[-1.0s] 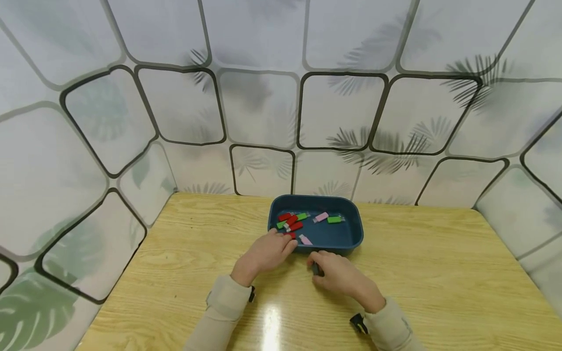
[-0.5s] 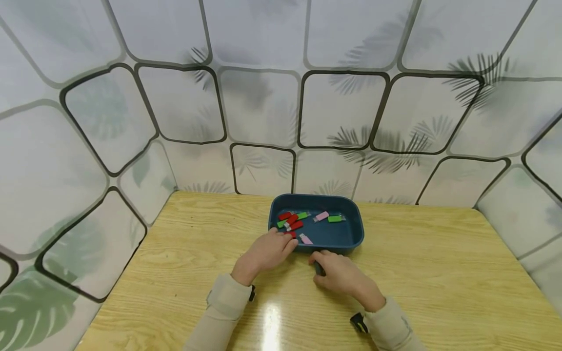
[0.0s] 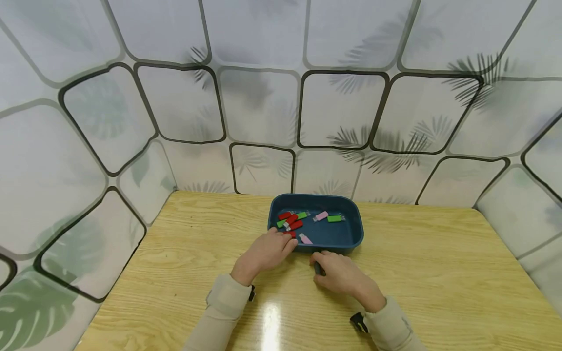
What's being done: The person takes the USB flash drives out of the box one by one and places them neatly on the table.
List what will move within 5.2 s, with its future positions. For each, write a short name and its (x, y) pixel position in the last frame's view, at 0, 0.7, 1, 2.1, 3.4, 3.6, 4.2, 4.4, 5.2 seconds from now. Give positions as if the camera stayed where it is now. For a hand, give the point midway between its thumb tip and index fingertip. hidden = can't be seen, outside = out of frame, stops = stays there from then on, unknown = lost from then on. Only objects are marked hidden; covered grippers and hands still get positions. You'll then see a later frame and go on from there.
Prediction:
right hand: (314, 271) (313, 271) (312, 274) (313, 276) (316, 235) (317, 241) (321, 227) (321, 228) (316, 233)

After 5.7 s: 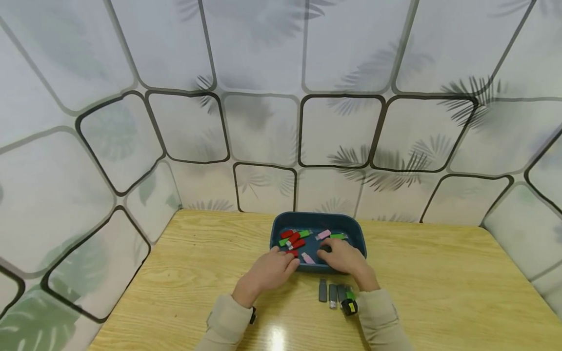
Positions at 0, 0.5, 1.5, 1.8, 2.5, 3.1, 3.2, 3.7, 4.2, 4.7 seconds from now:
green USB flash drive: (338, 236) (335, 238) (328, 242) (323, 236) (318, 254) (313, 279) (312, 279) (313, 285) stops
right hand: (318, 248) (329, 239) (329, 244) (322, 239) (314, 255) (308, 281) (307, 282) (306, 288) (308, 291) (309, 292)

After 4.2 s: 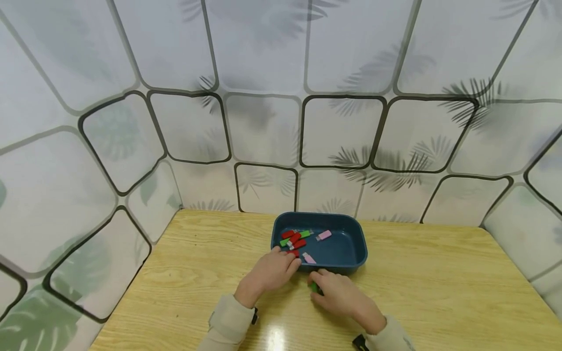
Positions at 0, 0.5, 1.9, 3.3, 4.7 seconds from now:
right hand: (309, 291) (310, 292) (312, 297) (315, 292) (309, 244)

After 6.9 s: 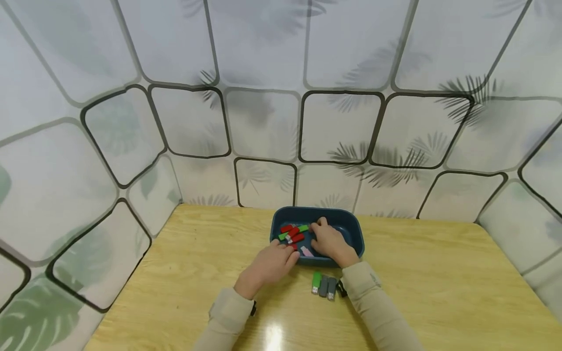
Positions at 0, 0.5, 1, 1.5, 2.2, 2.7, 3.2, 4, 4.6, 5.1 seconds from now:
pink USB flash drive: hidden hidden hidden hidden (316, 226) (315, 261) (301, 284) (295, 285) (295, 289) hidden
right hand: (311, 236) (313, 234) (315, 237) (313, 229) (311, 229) (308, 252) (297, 277) (292, 280) (294, 284) (293, 298)

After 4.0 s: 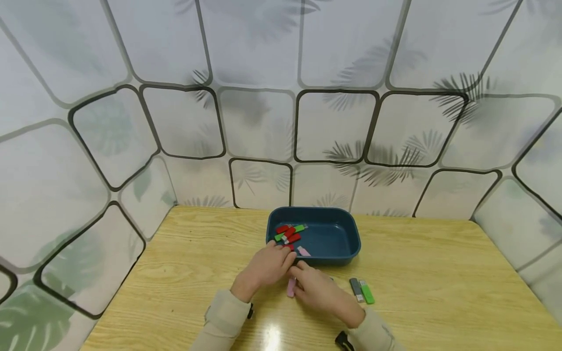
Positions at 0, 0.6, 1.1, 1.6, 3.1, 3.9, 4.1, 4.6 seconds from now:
pink USB flash drive: (292, 287) (291, 291) hidden hidden (306, 277) (304, 279) stops
right hand: (288, 281) (291, 285) (290, 299) (296, 297) (301, 295) (303, 296) (304, 296) (308, 268)

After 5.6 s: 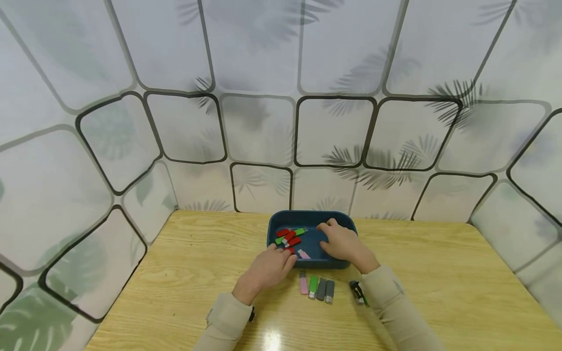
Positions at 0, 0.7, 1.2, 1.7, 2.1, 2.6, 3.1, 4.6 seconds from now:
right hand: (318, 236) (323, 242) (323, 236) (323, 237) (322, 233) (323, 234) (318, 237) (297, 241)

